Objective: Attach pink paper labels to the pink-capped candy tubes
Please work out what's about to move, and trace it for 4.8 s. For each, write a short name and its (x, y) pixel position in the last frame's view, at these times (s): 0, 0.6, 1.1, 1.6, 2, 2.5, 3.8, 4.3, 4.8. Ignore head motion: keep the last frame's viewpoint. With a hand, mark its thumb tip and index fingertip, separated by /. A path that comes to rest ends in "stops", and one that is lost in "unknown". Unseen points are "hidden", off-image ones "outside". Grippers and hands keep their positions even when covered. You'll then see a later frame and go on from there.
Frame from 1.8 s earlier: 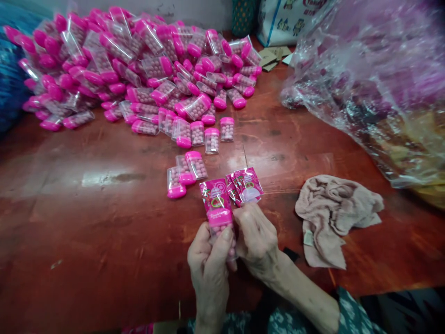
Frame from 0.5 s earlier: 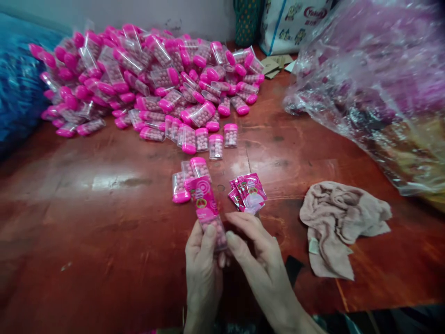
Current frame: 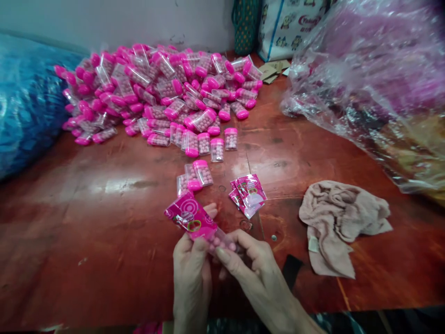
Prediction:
pink-capped candy tube: (216, 239) (224, 239) (227, 231) (220, 232) (217, 231) (211, 226) (211, 226) (212, 233) hidden
pink printed label sleeve: (190, 216) (206, 213) (217, 215) (208, 217) (206, 217) (195, 211) (209, 223) (212, 232) hidden
left hand: (201, 236)/(211, 222) (211, 231)/(226, 224) (217, 231)/(231, 228) (211, 224)/(223, 217) (208, 222)/(216, 212) (197, 218)/(213, 214) (218, 227)/(226, 222) (216, 239)/(223, 229) unknown
right hand: (220, 250)/(216, 257) (230, 249)/(222, 250) (230, 237)/(228, 253) (221, 244)/(216, 247) (223, 245)/(218, 221) (219, 245)/(217, 254) (225, 236)/(215, 233) (222, 246)/(215, 242) unknown

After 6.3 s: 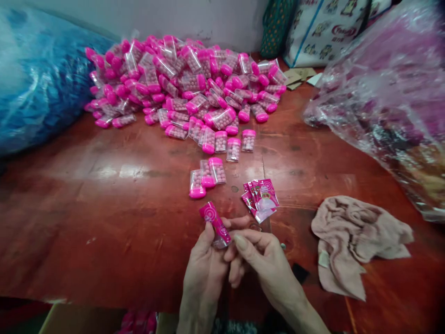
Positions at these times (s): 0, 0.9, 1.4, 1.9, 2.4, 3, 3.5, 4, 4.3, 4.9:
beige cloth: (355, 239) (355, 239) (359, 235) (367, 232) (357, 241) stops
pink printed label sleeve: hidden hidden hidden hidden hidden hidden hidden (288, 188) (283, 191) (256, 206)
right hand: (233, 240)/(223, 246) (251, 264)/(243, 250) (330, 237)/(328, 231) unknown

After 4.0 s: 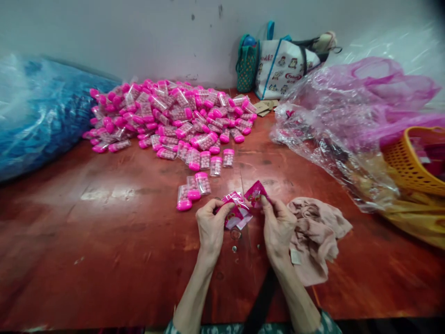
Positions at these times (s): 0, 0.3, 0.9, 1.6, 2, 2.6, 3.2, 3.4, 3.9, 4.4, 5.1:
pink printed label sleeve: (257, 195) (254, 198) (228, 209) (202, 223) (202, 224) (201, 225) (195, 224) (192, 230) (161, 214) (162, 210) (165, 201)
pink-capped candy tube: (193, 188) (193, 188) (193, 188) (193, 188) (193, 188) (193, 188) (193, 188) (193, 188) (190, 187) (188, 198) (196, 210)
left hand: (232, 204)/(230, 210) (231, 203)/(232, 199) (223, 204)/(219, 203) (199, 213)/(198, 220) (195, 214)/(192, 218) (192, 222)/(186, 220) (196, 226)/(197, 223) (188, 224)/(187, 227) (153, 210)/(150, 210) (151, 207)/(150, 203) (160, 197)/(160, 195)
right hand: (263, 200)/(258, 201) (261, 201)/(258, 200) (230, 219)/(227, 210) (209, 223)/(214, 212) (211, 218)/(209, 227) (208, 222)/(206, 218) (206, 220)/(203, 231) (199, 222)/(201, 237) (192, 194)/(185, 184) (196, 200)/(183, 193) (186, 216)/(192, 206)

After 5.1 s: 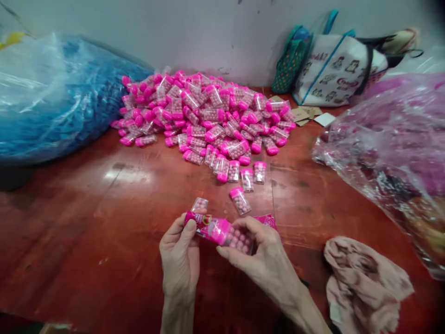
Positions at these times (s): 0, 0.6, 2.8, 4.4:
pink printed label sleeve: (200, 225) (205, 220) (225, 218) hidden
left hand: (195, 220)/(194, 215) (225, 221)/(226, 214) (227, 227)/(237, 233) (308, 303)/(310, 283)
right hand: (223, 248)/(229, 236) (233, 244)/(238, 227) (233, 248)/(231, 244) (383, 311)/(392, 299)

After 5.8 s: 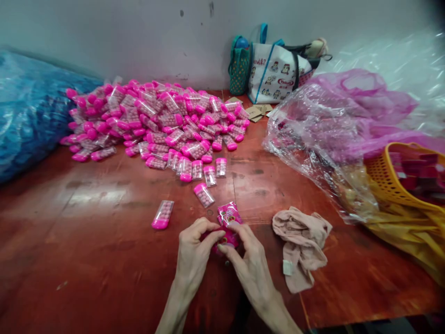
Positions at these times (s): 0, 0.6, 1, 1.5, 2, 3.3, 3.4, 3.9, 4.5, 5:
pink printed label sleeve: (227, 239) (227, 247) (227, 240) (228, 235) (230, 238) (217, 235) (217, 234) (187, 231) (171, 222) (183, 221)
pink-capped candy tube: (204, 195) (204, 195) (204, 195) (204, 195) (204, 195) (204, 195) (204, 195) (204, 195) (207, 217) (210, 228)
left hand: (222, 231)/(222, 234) (227, 233)/(223, 246) (225, 234)/(227, 238) (228, 231)/(217, 224) (227, 233)/(221, 226) (207, 228)/(214, 227) (207, 228)/(215, 226) (183, 225)/(180, 224) (163, 218)/(159, 219) (181, 215)/(178, 211)
right hand: (226, 243)/(226, 235) (234, 237)/(234, 257) (233, 240)/(229, 247) (225, 245)/(230, 234) (241, 234)/(233, 244) (226, 239)/(221, 241) (225, 239)/(219, 240) (212, 212)/(213, 215) (202, 224)/(206, 221) (207, 238)/(210, 236)

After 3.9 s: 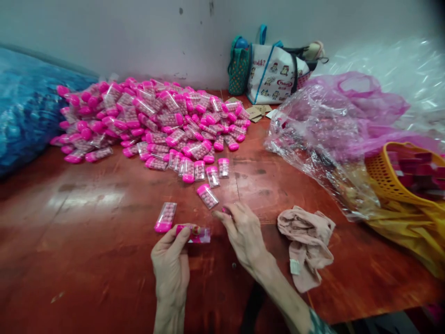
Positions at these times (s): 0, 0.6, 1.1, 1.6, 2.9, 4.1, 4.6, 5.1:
pink printed label sleeve: (193, 234) (175, 225) (189, 224) (189, 219) (202, 209) (206, 205) stops
pink-capped candy tube: (207, 197) (214, 218) (217, 230) (220, 226) (221, 230) (222, 227) stops
left hand: (190, 228)/(186, 227) (169, 221)/(165, 222) (188, 217)/(184, 214) (184, 218)/(192, 213) (206, 217)/(210, 216) (213, 219)/(220, 219) stops
right hand: (219, 213)/(219, 216) (210, 226)/(213, 222) (216, 240)/(218, 238) (220, 235)/(220, 228) (218, 239)/(220, 231) (220, 236)/(221, 232) (217, 233)/(219, 231) (221, 232)/(223, 232)

